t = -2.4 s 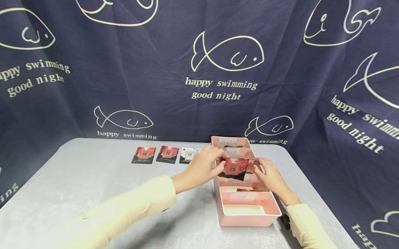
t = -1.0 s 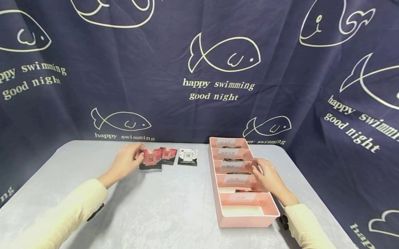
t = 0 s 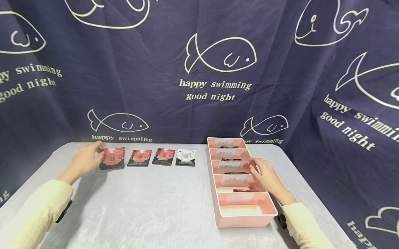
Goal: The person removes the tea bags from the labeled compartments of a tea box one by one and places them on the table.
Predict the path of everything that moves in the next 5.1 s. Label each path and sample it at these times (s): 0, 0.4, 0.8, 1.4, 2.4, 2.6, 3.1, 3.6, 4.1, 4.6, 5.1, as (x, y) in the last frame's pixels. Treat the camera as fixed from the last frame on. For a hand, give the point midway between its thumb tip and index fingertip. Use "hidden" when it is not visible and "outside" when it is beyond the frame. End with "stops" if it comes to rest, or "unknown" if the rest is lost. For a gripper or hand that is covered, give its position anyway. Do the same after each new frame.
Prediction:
left hand: (106, 152) (105, 151) (105, 151) (106, 148) (132, 148) (144, 151) (172, 164) (196, 176) (215, 182) (229, 186) (238, 192)

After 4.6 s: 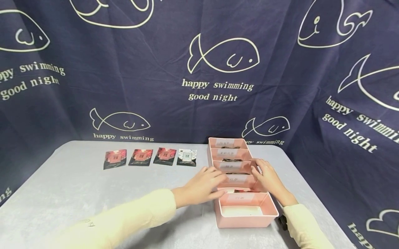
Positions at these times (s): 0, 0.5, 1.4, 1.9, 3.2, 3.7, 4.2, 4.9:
red and black tea bag: (243, 191) (243, 191) (243, 190) (245, 188) (211, 156) (194, 163) (189, 178) (187, 177)
left hand: (230, 187) (239, 192) (240, 194) (239, 188) (206, 149) (188, 156) (185, 168) (181, 168)

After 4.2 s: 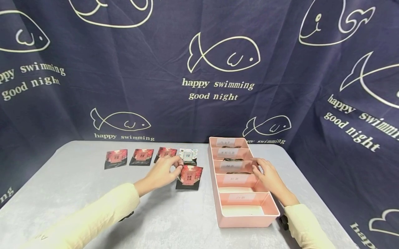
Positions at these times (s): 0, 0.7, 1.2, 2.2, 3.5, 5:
left hand: (185, 168) (181, 168) (181, 170) (212, 167) (232, 174) (231, 169)

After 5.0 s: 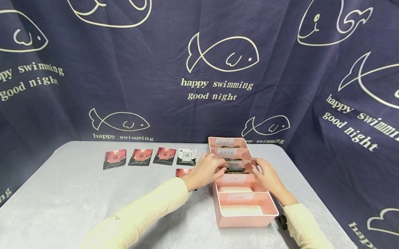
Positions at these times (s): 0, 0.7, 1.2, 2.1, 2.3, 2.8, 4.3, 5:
green and black tea bag: (234, 169) (232, 163) (227, 160) (182, 166) (173, 171) (162, 175) (159, 177) (159, 177)
left hand: (230, 169) (227, 156) (222, 149) (176, 155) (167, 158) (156, 164) (159, 165) (182, 168)

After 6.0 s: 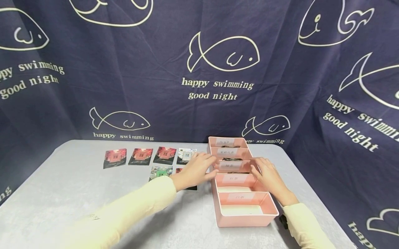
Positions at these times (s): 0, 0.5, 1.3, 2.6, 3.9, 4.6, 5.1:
green and black tea bag: (234, 172) (234, 172) (234, 172) (235, 165) (191, 160) (157, 166) (141, 168)
left hand: (221, 168) (232, 172) (234, 175) (233, 158) (187, 154) (153, 158) (136, 160)

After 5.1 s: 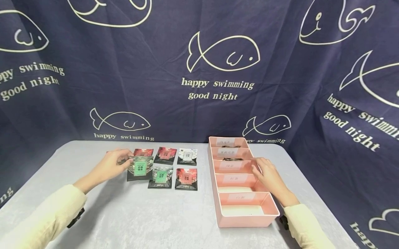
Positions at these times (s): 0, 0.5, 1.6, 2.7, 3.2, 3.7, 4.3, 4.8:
green and black tea bag: (140, 169) (133, 174) (136, 176) stops
left hand: (136, 160) (129, 165) (133, 166) (162, 161) (186, 162) (208, 162) (224, 158) (228, 158)

